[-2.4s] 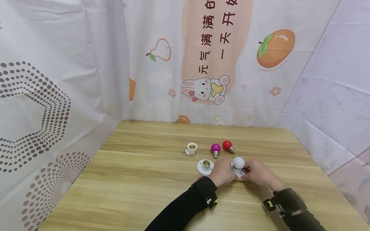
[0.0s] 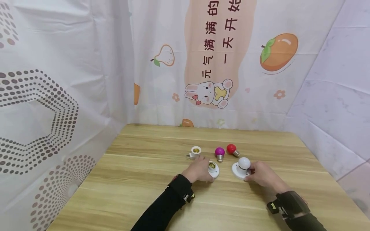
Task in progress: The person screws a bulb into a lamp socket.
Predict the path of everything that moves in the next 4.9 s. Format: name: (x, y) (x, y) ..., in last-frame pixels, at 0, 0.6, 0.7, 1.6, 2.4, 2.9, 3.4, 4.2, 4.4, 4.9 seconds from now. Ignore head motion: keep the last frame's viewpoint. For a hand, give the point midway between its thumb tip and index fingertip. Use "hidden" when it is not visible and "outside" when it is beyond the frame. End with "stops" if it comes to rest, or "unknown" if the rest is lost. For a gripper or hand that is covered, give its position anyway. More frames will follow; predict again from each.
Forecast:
round white lamp socket: (212, 169) (214, 164) (214, 161) (201, 144) (194, 140) (195, 142) (195, 143) stops
red light bulb: (232, 150) (232, 150) (232, 150) (232, 150) (232, 150) (232, 150) (234, 149) (239, 149) (240, 146) (240, 141)
left hand: (215, 172) (219, 167) (218, 164) (205, 146) (198, 142) (199, 143) (199, 144) stops
right hand: (249, 178) (250, 179) (250, 180) (254, 170) (243, 143) (236, 146) (237, 153) (242, 153) (241, 150) (241, 145)

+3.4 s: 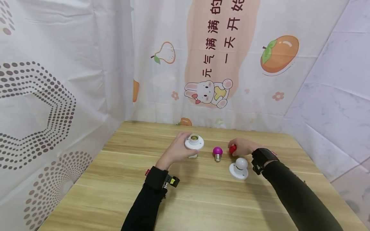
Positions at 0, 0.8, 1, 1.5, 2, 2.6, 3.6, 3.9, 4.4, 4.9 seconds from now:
round white lamp socket: (194, 142) (195, 142) (196, 142) (196, 143) (198, 145) (198, 145) (199, 148) stops
red light bulb: (232, 150) (237, 149) (238, 147) (239, 142) (229, 137) (216, 134) (206, 137) stops
left hand: (198, 143) (199, 143) (200, 144) (201, 145) (203, 146) (203, 146) (205, 149) stops
right hand: (235, 153) (240, 154) (239, 150) (239, 146) (229, 138) (218, 135) (208, 139) stops

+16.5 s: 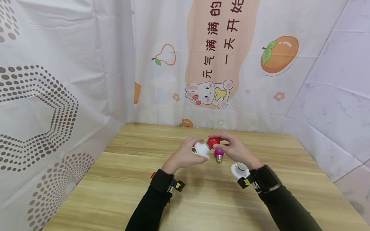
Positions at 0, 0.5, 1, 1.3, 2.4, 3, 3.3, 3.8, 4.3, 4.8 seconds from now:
round white lamp socket: (202, 150) (201, 150) (200, 147) (201, 146) (190, 151) (177, 158) (174, 163) (172, 165) (169, 161) (168, 157)
red light bulb: (213, 142) (213, 143) (208, 138) (207, 135) (191, 141) (177, 150) (173, 155) (173, 156) (168, 153) (166, 150)
left hand: (209, 150) (209, 150) (206, 147) (207, 147) (198, 153) (183, 161) (179, 167) (177, 167) (173, 164) (169, 162)
right hand: (214, 142) (214, 141) (216, 140) (213, 148) (198, 153) (183, 163) (181, 168) (181, 170) unknown

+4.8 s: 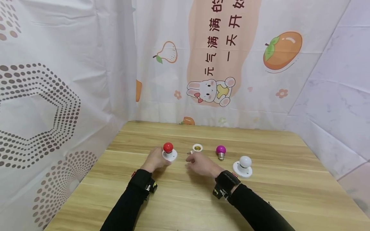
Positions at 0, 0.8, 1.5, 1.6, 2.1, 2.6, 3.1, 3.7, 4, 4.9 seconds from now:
white plug-in socket adapter: (197, 149) (197, 149) (197, 149) (197, 149) (197, 149) (197, 149) (198, 150) (198, 147) (200, 140) (201, 136)
left hand: (171, 159) (170, 160) (170, 162) (171, 161) (190, 149) (200, 149) (200, 155) (202, 151) (204, 144) (204, 139)
right hand: (189, 165) (219, 140) (216, 145) (213, 145) (206, 145) (202, 148) (200, 152) (201, 149) (202, 142) (205, 138)

